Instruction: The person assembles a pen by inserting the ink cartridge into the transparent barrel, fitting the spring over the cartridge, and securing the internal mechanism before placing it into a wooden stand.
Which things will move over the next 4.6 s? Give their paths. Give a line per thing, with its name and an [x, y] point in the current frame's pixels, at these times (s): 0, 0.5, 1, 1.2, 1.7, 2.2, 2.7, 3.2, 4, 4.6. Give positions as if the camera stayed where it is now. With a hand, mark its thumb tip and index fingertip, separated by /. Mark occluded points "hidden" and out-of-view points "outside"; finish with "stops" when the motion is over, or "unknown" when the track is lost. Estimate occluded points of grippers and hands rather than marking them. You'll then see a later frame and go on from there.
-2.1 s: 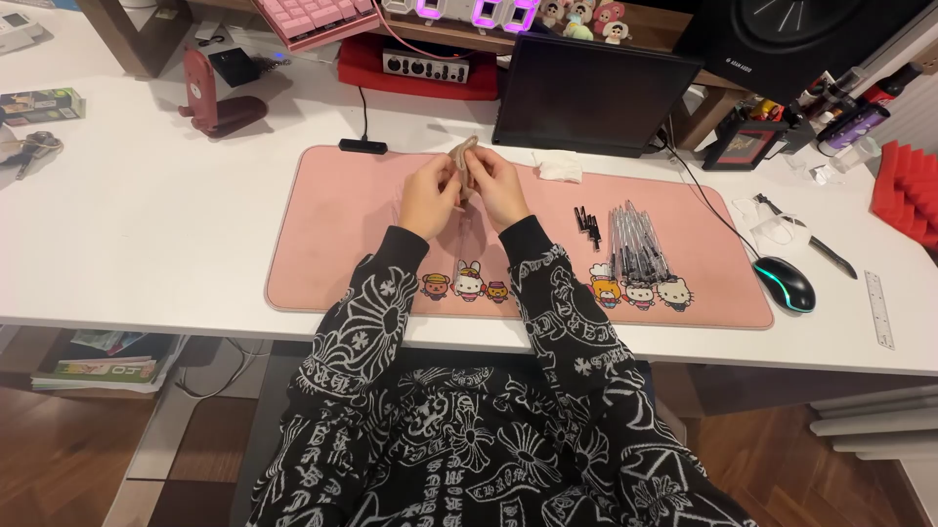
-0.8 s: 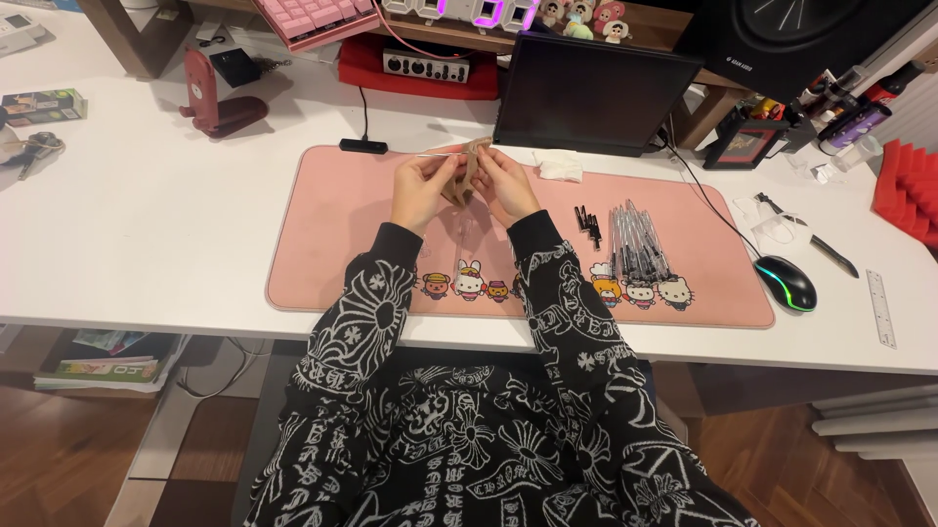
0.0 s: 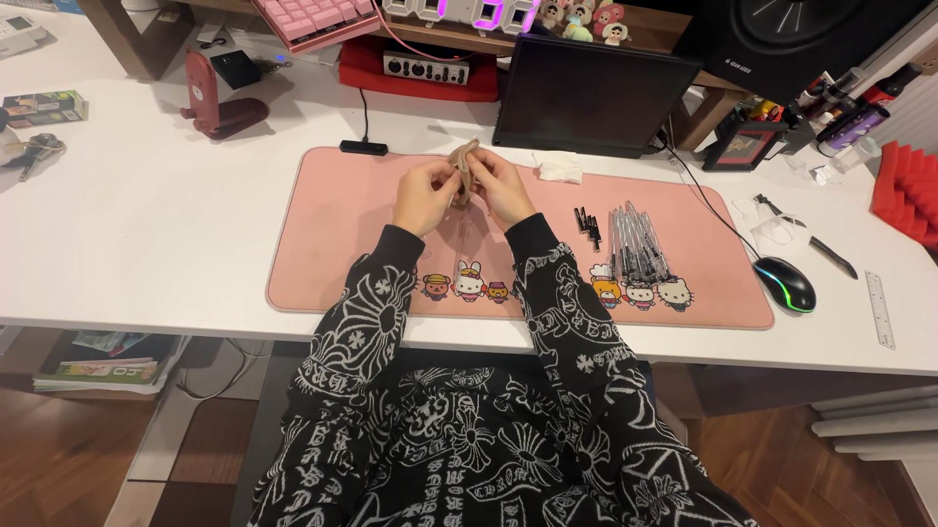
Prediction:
thin white ink cartridge: hidden hidden hidden hidden hidden [460, 163] [445, 150] [427, 146] [423, 142] [442, 155]
left hand: [465, 174]/[465, 178] [459, 182]/[462, 177] [468, 187]/[468, 184] [468, 183]/[466, 181] [467, 183]/[467, 180] [455, 169]/[452, 164] [462, 153]/[454, 141] [439, 143]/[436, 142] [439, 145]/[439, 142] [460, 171]/[460, 168]
right hand: [462, 153]/[454, 153] [456, 157]/[450, 151] [480, 149]/[474, 155] [482, 145]/[475, 150] [476, 150]/[471, 153] [486, 144]/[481, 153] [489, 140]/[484, 144] [485, 143]/[479, 146] [471, 150]/[466, 155] [462, 154]/[458, 153]

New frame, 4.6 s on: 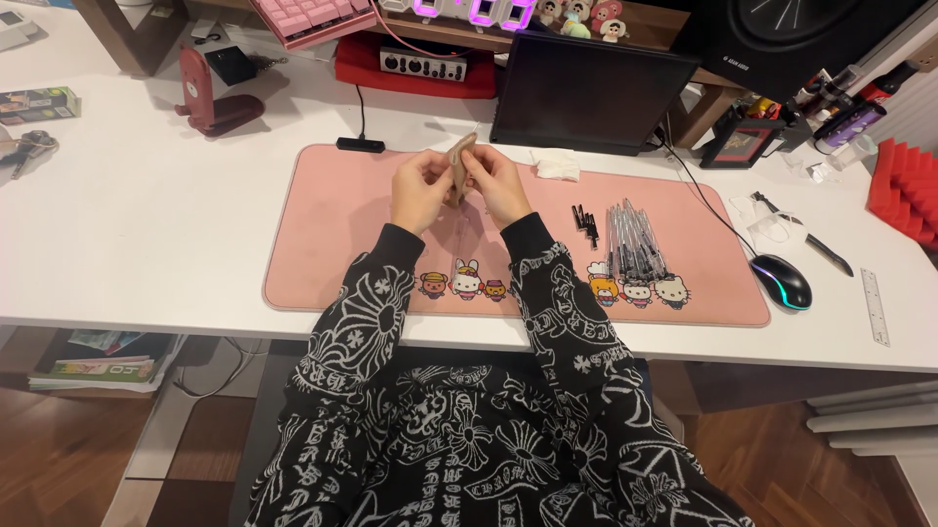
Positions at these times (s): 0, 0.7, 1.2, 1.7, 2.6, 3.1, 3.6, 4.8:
thin white ink cartridge: [439, 153] [461, 168] [464, 166] [466, 164] [464, 163] [497, 133] [516, 133] [518, 140]
left hand: [457, 169]/[457, 166] [467, 176]/[465, 176] [460, 175]/[460, 173] [464, 172]/[463, 176] [469, 169]/[469, 175] [473, 208]/[454, 215] [472, 226]/[453, 231] [471, 178]/[478, 176]
right hand: [460, 151]/[455, 151] [482, 141]/[475, 143] [471, 149]/[467, 150] [492, 136]/[484, 139] [467, 153]/[463, 156] [506, 148]/[496, 130] [518, 135]/[511, 121] [525, 133]/[548, 107]

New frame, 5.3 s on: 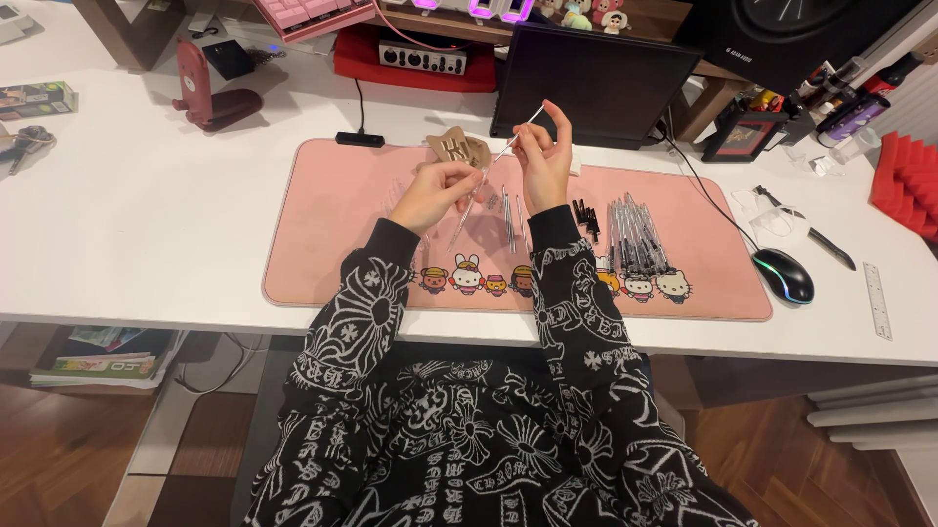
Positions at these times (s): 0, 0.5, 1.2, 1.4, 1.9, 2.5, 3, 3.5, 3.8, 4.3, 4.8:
thin white ink cartridge: [516, 136] [512, 137] [498, 145] [492, 152] [482, 168] [464, 196] [463, 198] [462, 200] [460, 200] [459, 202] [456, 210]
left hand: [480, 178]/[489, 176] [483, 177]/[489, 177] [481, 176]/[488, 177] [481, 177]/[488, 179] [478, 177]/[486, 177] [473, 170]/[480, 171] [472, 168]/[479, 168] stops
right hand: [524, 127]/[548, 102] [519, 128]/[542, 101] [504, 136]/[525, 104] [498, 138]/[517, 105] [494, 140]/[501, 117] [477, 153]/[476, 143] [478, 155]/[474, 152] stops

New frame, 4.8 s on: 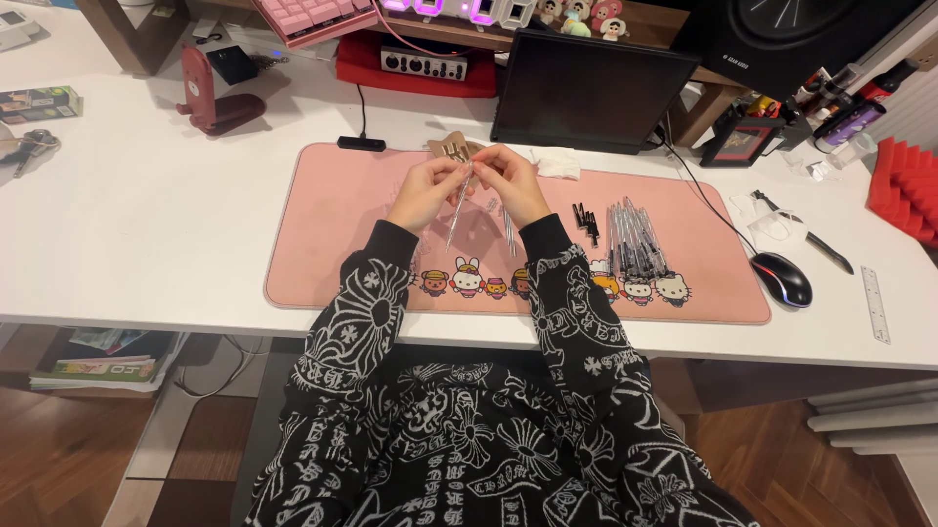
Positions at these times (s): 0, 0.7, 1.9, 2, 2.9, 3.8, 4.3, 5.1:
brown cloth with metallic pieces: [453, 148] [453, 148] [453, 148] [453, 148] [453, 148] [453, 148] [453, 148] [450, 168]
thin white ink cartridge: [457, 214] [462, 213] [458, 244] stops
transparent pen barrel: [457, 214] [464, 208] [459, 238] stops
small black pen mechanism: hidden hidden hidden hidden hidden hidden [475, 165] [434, 133]
left hand: [470, 167]/[474, 168] [476, 175]/[477, 165] [468, 221]/[458, 213] [469, 224]/[458, 216] [468, 212]/[460, 209] [475, 197]/[470, 194] [467, 179]/[474, 173] [434, 152]/[436, 152]
right hand: [473, 164]/[471, 156] [486, 158]/[479, 150] [544, 147]/[535, 145] [562, 159]/[558, 157] [579, 211]/[582, 215] [548, 205]/[547, 191] [480, 163]/[474, 148] [444, 147]/[452, 125]

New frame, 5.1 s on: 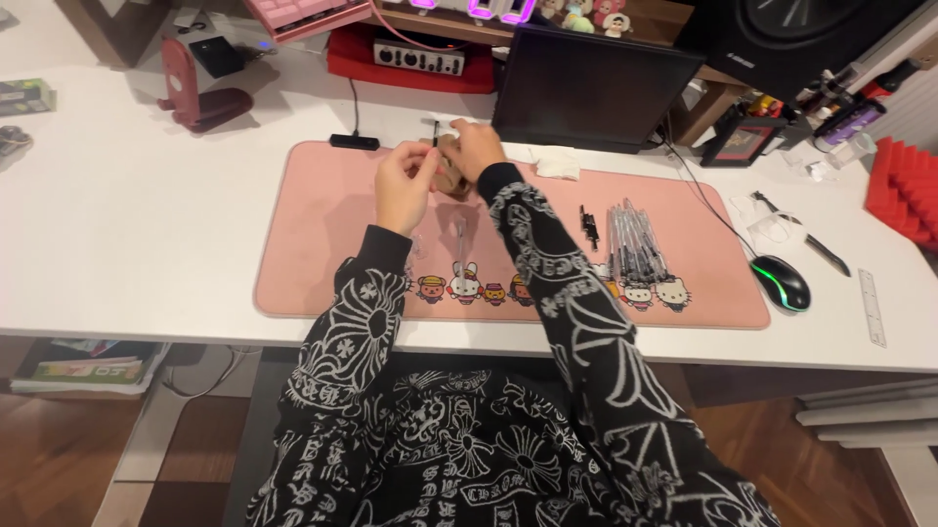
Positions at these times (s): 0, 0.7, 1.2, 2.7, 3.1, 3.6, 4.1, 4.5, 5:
brown cloth with metallic pieces: [451, 170] [461, 132] [455, 152] [459, 156] [460, 157] [460, 160] [461, 156] [459, 159] [459, 164]
small black pen mechanism: [435, 133] [433, 136] [443, 144] hidden hidden hidden [452, 159] [450, 165] [447, 158]
left hand: [435, 153]/[437, 153] [434, 155]/[434, 154] [443, 158]/[443, 163] [455, 171]/[457, 171] [451, 169]/[455, 167] [446, 163]/[450, 166] [451, 170]/[453, 170] [446, 166]/[447, 167] [441, 154]/[443, 161]
right hand: [443, 145]/[451, 121] [470, 123]/[472, 114] [480, 129]/[448, 156] [463, 147]/[457, 161] [456, 148]/[456, 160] [462, 151]/[458, 152] [467, 146]/[463, 144] [464, 147]/[461, 154] [457, 151]/[457, 162]

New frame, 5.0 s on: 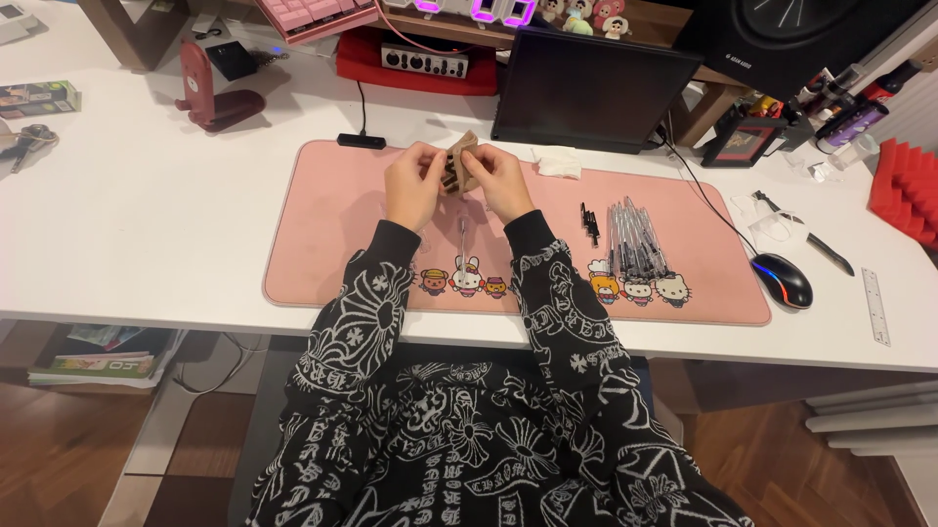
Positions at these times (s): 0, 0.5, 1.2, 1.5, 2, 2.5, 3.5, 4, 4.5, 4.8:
small black pen mechanism: [448, 158] [448, 159] [449, 156] [450, 156] [450, 155] [447, 153] [438, 150] [438, 148] [426, 144] [430, 139]
left hand: [443, 154]/[444, 161] [443, 154]/[445, 162] [448, 156]/[448, 159] [450, 158]/[450, 160] [450, 154]/[447, 155] [451, 153]/[447, 155] [450, 152]/[447, 151] [454, 151]/[448, 148] [436, 141]/[435, 140] [439, 147]/[438, 150]

